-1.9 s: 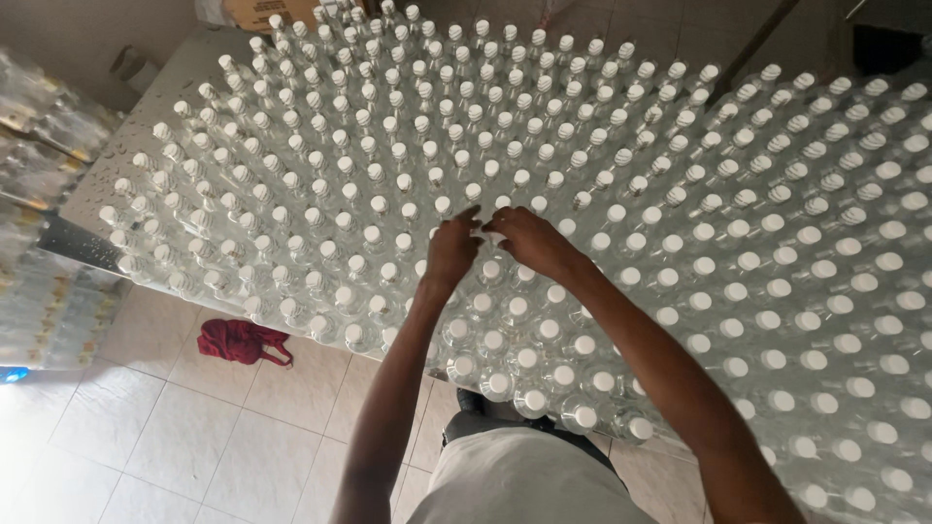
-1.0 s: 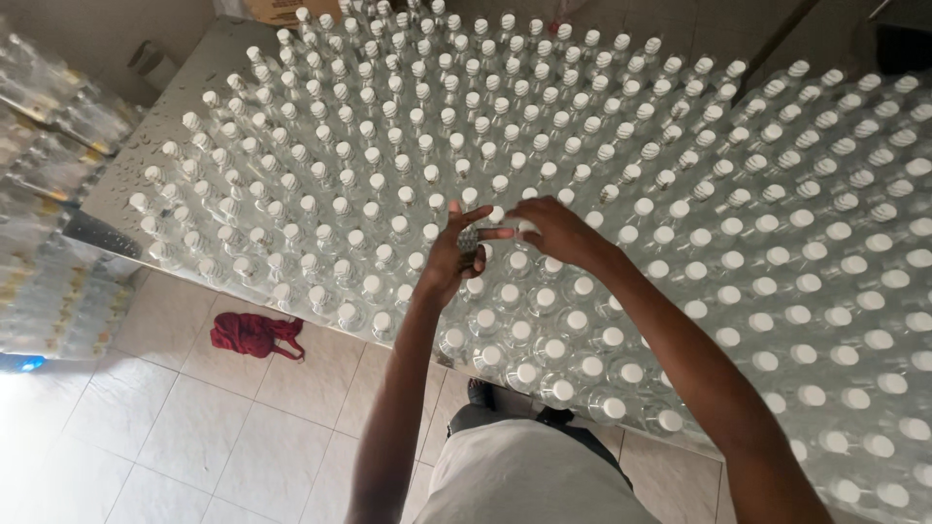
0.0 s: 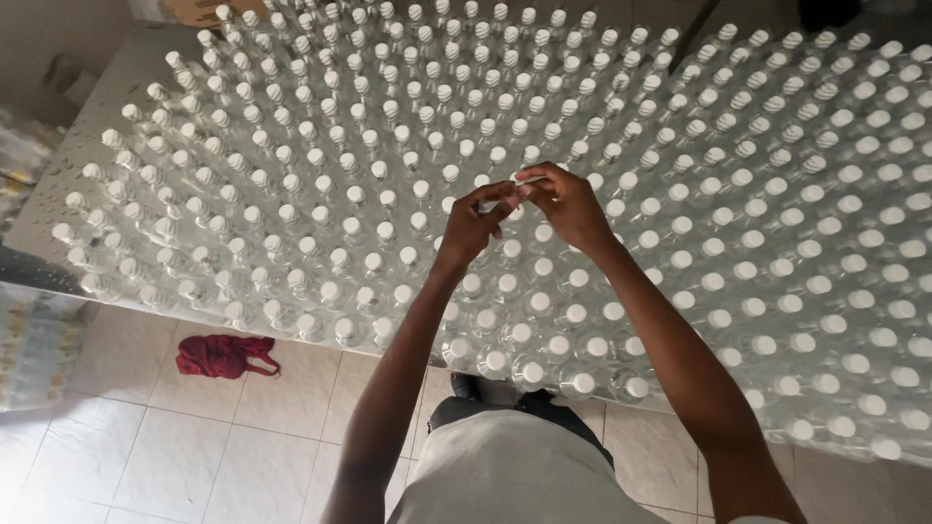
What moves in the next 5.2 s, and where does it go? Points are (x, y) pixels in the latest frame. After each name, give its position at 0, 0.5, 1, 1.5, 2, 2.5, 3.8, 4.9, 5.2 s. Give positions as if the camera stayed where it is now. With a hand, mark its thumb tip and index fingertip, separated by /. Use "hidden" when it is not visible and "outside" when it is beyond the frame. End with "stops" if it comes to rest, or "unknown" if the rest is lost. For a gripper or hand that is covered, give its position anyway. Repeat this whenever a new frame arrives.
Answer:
stack of printed plastic cap seals: (486, 208) (498, 204) hidden hidden hidden hidden (439, 240) (406, 252) (433, 251)
clear plastic cap seal: (520, 183) (521, 203) (517, 199) (518, 197) (518, 199) (521, 206) (482, 213) hidden hidden
clear plastic cap seal: hidden hidden hidden hidden hidden hidden hidden (441, 238) (469, 237)
left hand: (515, 199)/(512, 183) (515, 195)/(519, 184) (512, 197)/(517, 189) (509, 200)/(516, 188) (511, 195)/(516, 195) (519, 210)/(522, 204) (421, 195)/(466, 204) (438, 246)/(435, 240) (467, 245)/(465, 236)
right hand: (526, 191)/(519, 173) (528, 195)/(524, 190) (523, 196)/(518, 191) (524, 194)/(518, 190) (523, 200)/(518, 197) (532, 211)/(525, 204) (512, 224)/(500, 200) (441, 250)/(439, 222) (473, 252)/(471, 220)

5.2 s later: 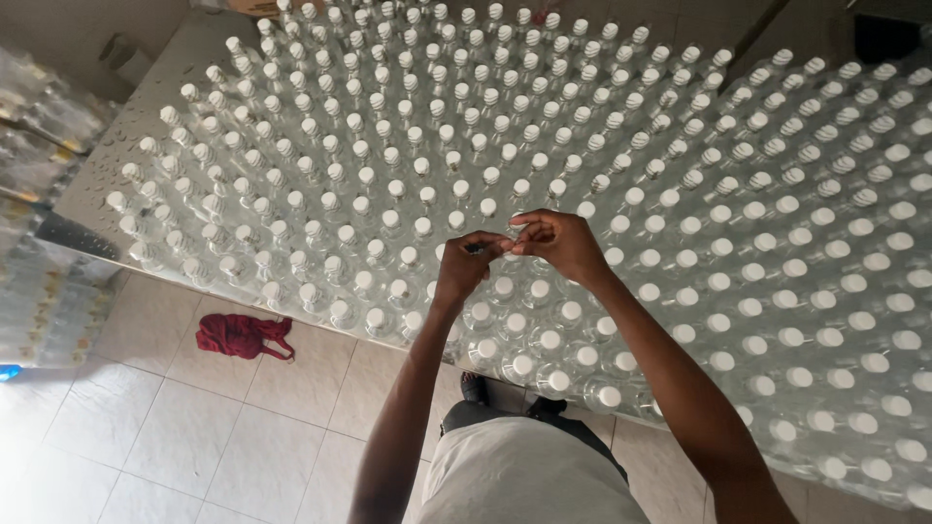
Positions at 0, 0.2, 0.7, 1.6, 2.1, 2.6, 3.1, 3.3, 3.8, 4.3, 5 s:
stack of printed plastic cap seals: (473, 249) (485, 249) hidden hidden hidden hidden (443, 274) (451, 278) (449, 279) (447, 284) (441, 281)
clear plastic cap seal: (511, 237) (523, 233) (512, 241) (515, 246) (506, 247) (475, 244) (475, 244) hidden hidden hidden hidden
clear plastic cap seal: hidden hidden hidden hidden hidden hidden hidden hidden (452, 263) (460, 255) (474, 260)
left hand: (508, 245)/(506, 237) (516, 246)/(513, 230) (503, 245)/(502, 233) (509, 257)/(507, 231) (506, 263)/(498, 229) (473, 268)/(466, 241) (425, 230)/(467, 236) (430, 232)/(476, 241) (439, 242)/(475, 255) (443, 245)/(471, 255) (472, 271)/(471, 261)
right hand: (514, 253)/(513, 221) (525, 244)/(522, 219) (518, 241)/(507, 230) (524, 258)/(517, 239) (518, 262)/(502, 242) (514, 265)/(501, 258) (505, 253)/(494, 233) (456, 285)/(458, 260) (456, 274)/(455, 260) (467, 256)/(462, 251) (483, 256)/(480, 243)

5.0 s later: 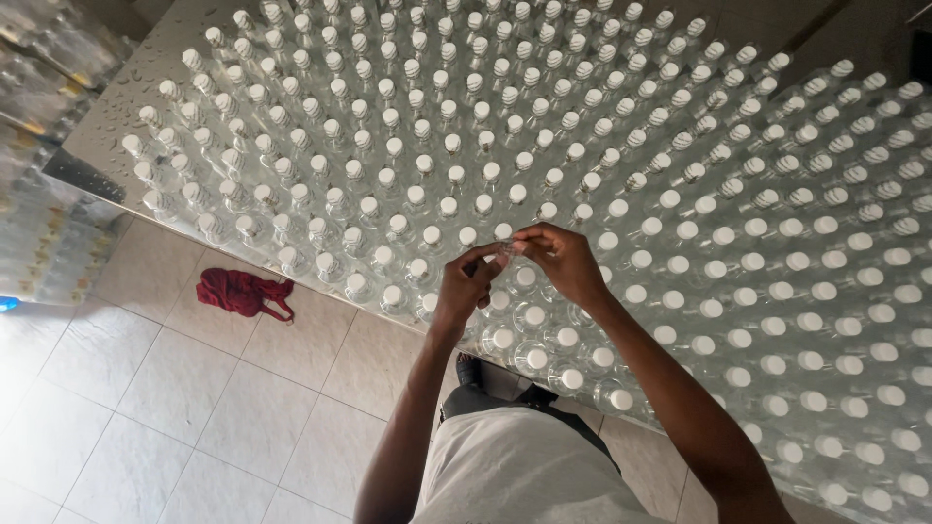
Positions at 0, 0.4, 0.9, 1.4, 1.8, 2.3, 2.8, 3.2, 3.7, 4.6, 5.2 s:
stack of printed plastic cap seals: (470, 268) (489, 277) hidden hidden hidden hidden hidden hidden (513, 334) (530, 369) (490, 316)
clear plastic cap seal: (507, 250) (519, 262) (525, 273) (527, 277) (528, 279) (527, 278) (495, 268) (495, 268) hidden hidden hidden
clear plastic cap seal: hidden hidden hidden hidden hidden hidden hidden hidden hidden (564, 327) (490, 286)
left hand: (504, 262)/(503, 251) (513, 268)/(512, 262) (517, 276)/(518, 274) (520, 281)/(519, 278) (528, 283)/(518, 277) (523, 288)/(518, 280) (481, 290)/(477, 282) (487, 299)/(486, 292) (487, 293)/(526, 283) (561, 349)/(554, 327) (490, 295)/(481, 276)
right hand: (518, 247)/(516, 233) (531, 263)/(523, 257) (535, 267)/(527, 263) (540, 281)/(533, 271) (536, 287)/(534, 263) (537, 286)/(532, 263) (533, 289)/(523, 287) (526, 290)/(520, 285) (540, 309)/(538, 294) (570, 325)/(563, 310) (496, 283)/(488, 278)

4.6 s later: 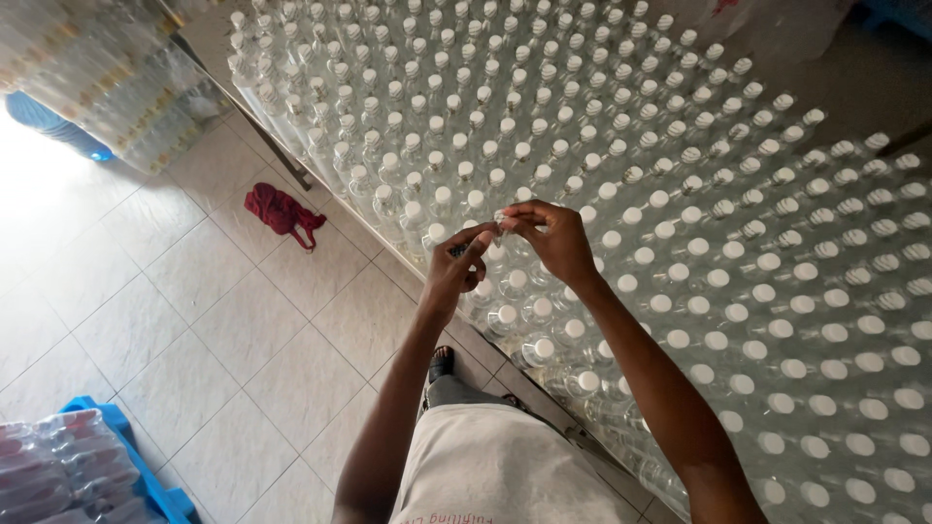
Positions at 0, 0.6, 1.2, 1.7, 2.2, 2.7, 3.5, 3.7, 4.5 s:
stack of printed plastic cap seals: (459, 249) (449, 211) (441, 181) (443, 180) hidden hidden hidden hidden hidden
clear plastic cap seal: (499, 224) (461, 192) (478, 180) (477, 179) (471, 182) (469, 178) (473, 186) (472, 184) (472, 196)
left hand: (488, 234)/(494, 228) (458, 201)/(458, 184) (467, 186)/(469, 178) (471, 187)/(473, 177) (463, 184)/(469, 180) (460, 177)/(467, 175) (463, 180)/(475, 182) (465, 180)/(473, 182) (463, 204)/(472, 197)
right hand: (504, 222)/(505, 210) (463, 184)/(459, 180) (483, 173)/(485, 159) (483, 176)/(478, 161) (476, 182)/(468, 174) (477, 189)/(470, 182) (476, 184)/(476, 183) (474, 197)/(475, 191) (473, 209)/(476, 195)

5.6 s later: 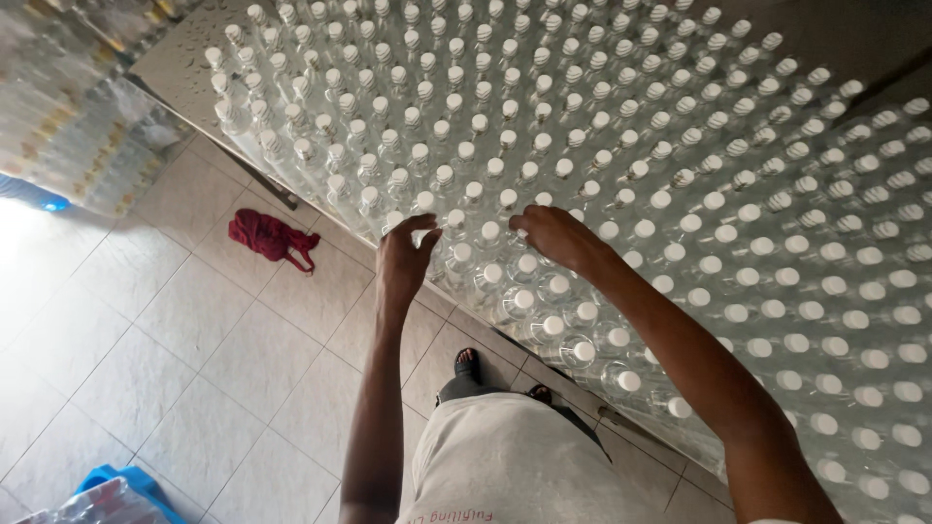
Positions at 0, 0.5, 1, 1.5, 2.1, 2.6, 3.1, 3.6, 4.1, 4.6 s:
stack of printed plastic cap seals: hidden (409, 255) (459, 293) (476, 327) (394, 270) (375, 214) hidden hidden hidden hidden
clear plastic cap seal: hidden hidden hidden (475, 296) (426, 232) (408, 199) (411, 192) (414, 199) (418, 199) hidden
left hand: (440, 230)/(437, 217) (426, 230)/(440, 232) (429, 248)/(480, 241) (465, 281)/(500, 303) (421, 250)/(417, 236) (409, 203)/(404, 194) (406, 191)/(411, 185) (412, 205)/(414, 192) (416, 213)/(415, 184) (407, 208)/(415, 181)
right hand: (535, 242)/(517, 238) (522, 249)/(516, 236) (465, 302)/(466, 277) (483, 308)/(480, 305) (432, 236)/(425, 219) (407, 195)/(397, 187) (416, 187)/(410, 185) (420, 201)/(424, 198) (425, 212)/(414, 196) (419, 209)/(413, 208)

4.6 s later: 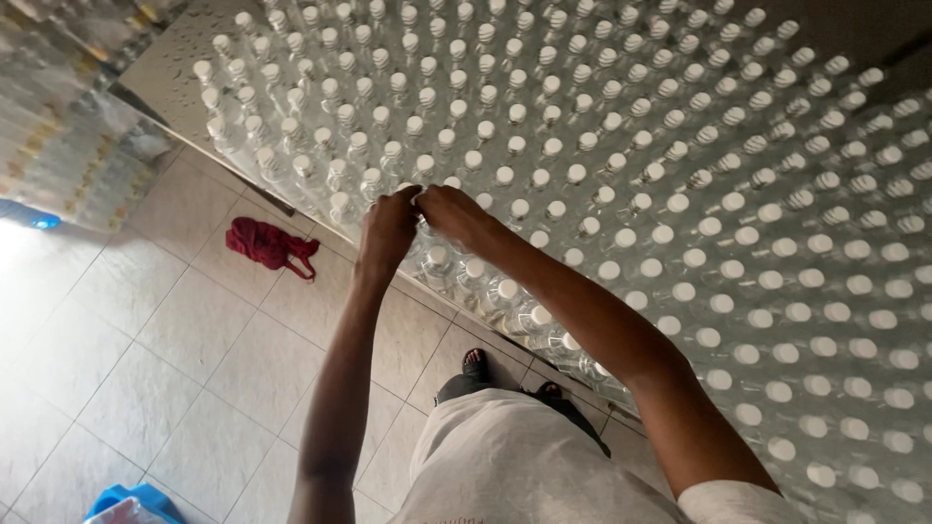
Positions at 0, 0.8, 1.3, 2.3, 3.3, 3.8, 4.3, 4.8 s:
stack of printed plastic cap seals: hidden (434, 279) (541, 316) (493, 291) hidden hidden hidden hidden
clear plastic cap seal: hidden hidden (545, 295) (532, 269) (504, 236) stops
left hand: (417, 220)/(423, 191) (399, 242)/(442, 227) (523, 275)/(566, 279) (527, 280)/(520, 270) (500, 245)/(497, 236) (499, 250)/(498, 239) (499, 253)/(499, 239) (502, 257)/(498, 242)
right hand: (428, 219)/(421, 218) (443, 228)/(442, 217) (552, 306)/(548, 292) (537, 273)/(536, 261) (512, 239)/(505, 224) (514, 247)/(503, 236) (522, 242)/(506, 242) (513, 255)/(510, 234)

